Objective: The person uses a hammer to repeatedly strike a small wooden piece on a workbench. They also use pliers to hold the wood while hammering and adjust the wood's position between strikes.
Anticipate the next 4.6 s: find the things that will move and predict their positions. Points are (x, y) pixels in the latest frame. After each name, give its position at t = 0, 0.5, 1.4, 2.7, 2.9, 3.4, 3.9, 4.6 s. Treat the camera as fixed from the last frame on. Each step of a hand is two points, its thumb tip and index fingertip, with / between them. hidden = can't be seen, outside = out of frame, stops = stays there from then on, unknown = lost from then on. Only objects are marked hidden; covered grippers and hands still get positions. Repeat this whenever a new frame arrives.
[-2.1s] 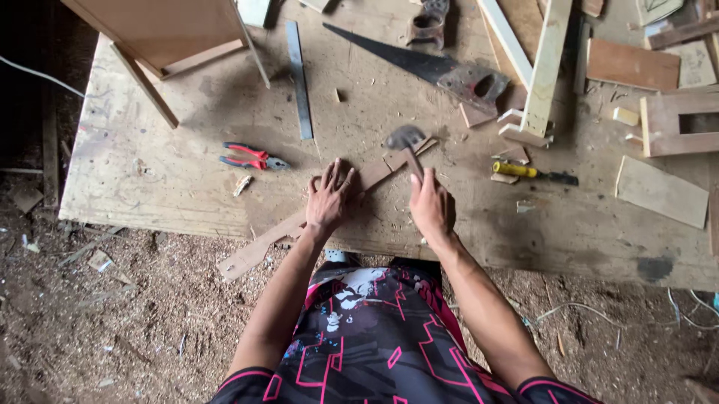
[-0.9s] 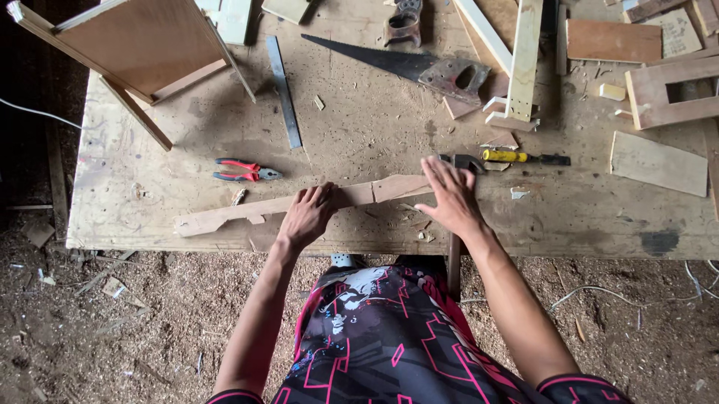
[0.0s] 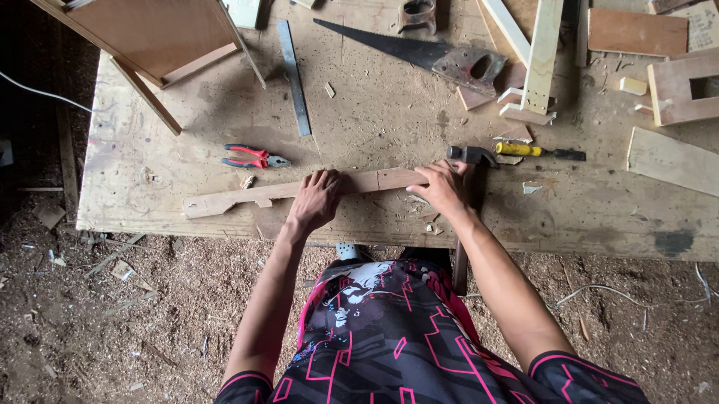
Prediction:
claw hammer with wooden handle: (466, 202) (466, 202) (470, 210) (448, 217) (459, 220) (454, 224) (451, 223) (460, 224)
long notched wooden piece: (309, 189) (312, 194) (318, 200) stops
left hand: (341, 196)/(340, 169) (375, 210)/(380, 202) (418, 191)/(421, 189) (412, 194)/(417, 185) (414, 195)/(418, 186) (414, 195)/(417, 184) (395, 200)/(394, 173) (392, 198)/(387, 175)
right hand: (405, 192)/(414, 169) (413, 208)/(418, 207) (456, 231)/(479, 222) (456, 248)/(465, 231) (461, 246)/(474, 235) (453, 245)/(464, 235) (451, 247)/(463, 242) (456, 247)/(463, 246)

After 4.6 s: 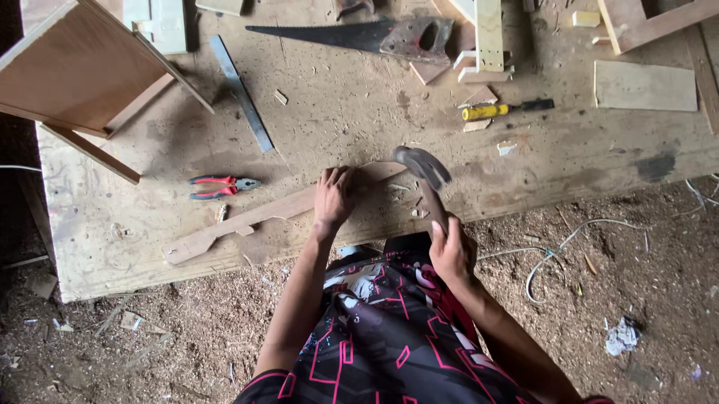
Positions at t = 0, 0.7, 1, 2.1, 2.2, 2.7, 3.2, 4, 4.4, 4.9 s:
claw hammer with wooden handle: (434, 202) (453, 221) (439, 202) (444, 212) (440, 209) (425, 177) (439, 156) (407, 166) (401, 175) (404, 170)
long notched wooden piece: (286, 208) (286, 207) (286, 204) (292, 227) (291, 229) (291, 236) (285, 233) stops
right hand: (434, 225)/(442, 223) (438, 233)/(446, 231) (438, 227)/(445, 227) (443, 236)/(448, 239) (441, 234)/(446, 236) (424, 195)/(429, 197) (438, 183)/(443, 184) (414, 191)/(419, 188) (411, 199)/(420, 189) (414, 196)/(419, 196)

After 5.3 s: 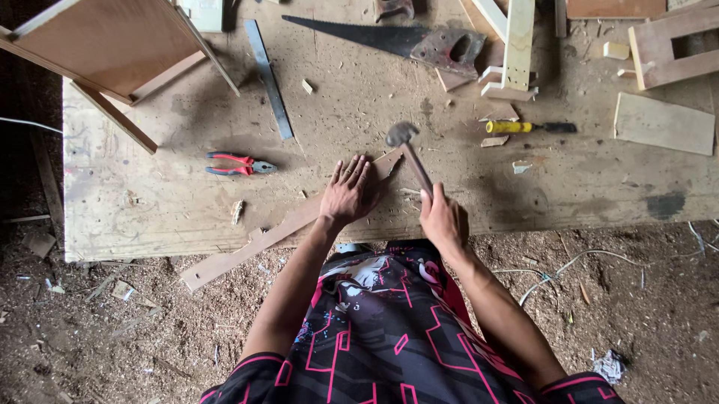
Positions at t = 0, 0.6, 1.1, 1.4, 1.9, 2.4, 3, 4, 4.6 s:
claw hammer with wooden handle: (419, 172) (433, 177) (457, 165) (460, 170) (451, 166) (424, 177) (424, 164) (458, 158) (469, 146)
long notched wooden piece: (297, 220) (300, 218) (298, 197) (298, 199) (318, 183) (321, 187) (319, 188) (316, 189) (293, 198)
left hand: (377, 195)/(365, 163) (374, 189)/(365, 164) (365, 152)/(353, 136) (337, 194)/(321, 167) (363, 167)/(343, 151) (363, 164)/(342, 154) (362, 168)/(342, 152) (356, 171)/(337, 155) (336, 184)/(320, 166)
right hand: (424, 197)/(432, 194) (435, 196)/(442, 197) (456, 182)/(460, 193) (460, 181)/(459, 193) (450, 173)/(446, 184) (426, 194)/(424, 196) (437, 189)/(440, 165) (462, 168)/(459, 148) (471, 154)/(459, 138)

